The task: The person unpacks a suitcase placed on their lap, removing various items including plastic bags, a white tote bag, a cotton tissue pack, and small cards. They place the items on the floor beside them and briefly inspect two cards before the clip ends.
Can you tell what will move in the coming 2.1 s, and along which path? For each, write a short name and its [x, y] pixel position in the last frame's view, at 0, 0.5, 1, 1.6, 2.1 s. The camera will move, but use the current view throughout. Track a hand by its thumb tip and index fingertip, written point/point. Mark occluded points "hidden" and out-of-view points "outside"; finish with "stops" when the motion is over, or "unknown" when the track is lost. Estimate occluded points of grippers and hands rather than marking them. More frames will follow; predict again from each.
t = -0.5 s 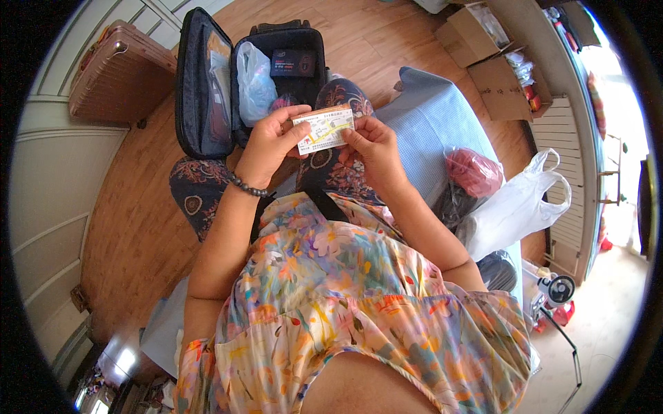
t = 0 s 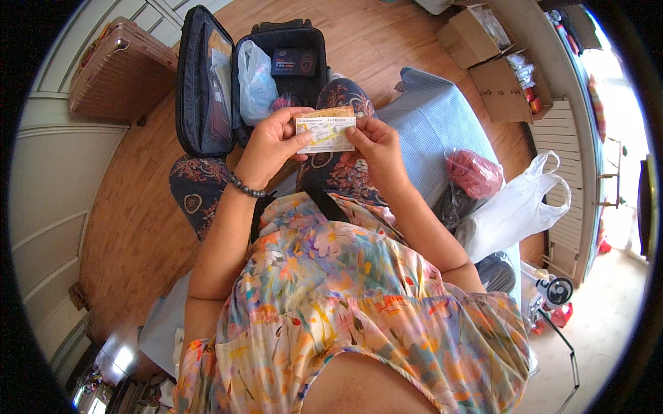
small white and gold printed cards: [325, 131] [325, 132] [312, 130] [310, 126] [304, 122]
left hand: [310, 133]/[312, 115] [307, 133]/[309, 120] [300, 125]/[298, 118] [288, 134]/[289, 125] [282, 125]/[284, 120]
right hand: [349, 128]/[344, 132] [349, 128]/[346, 136] [328, 153]/[337, 146] [328, 133]/[328, 130] [321, 132]/[320, 127]

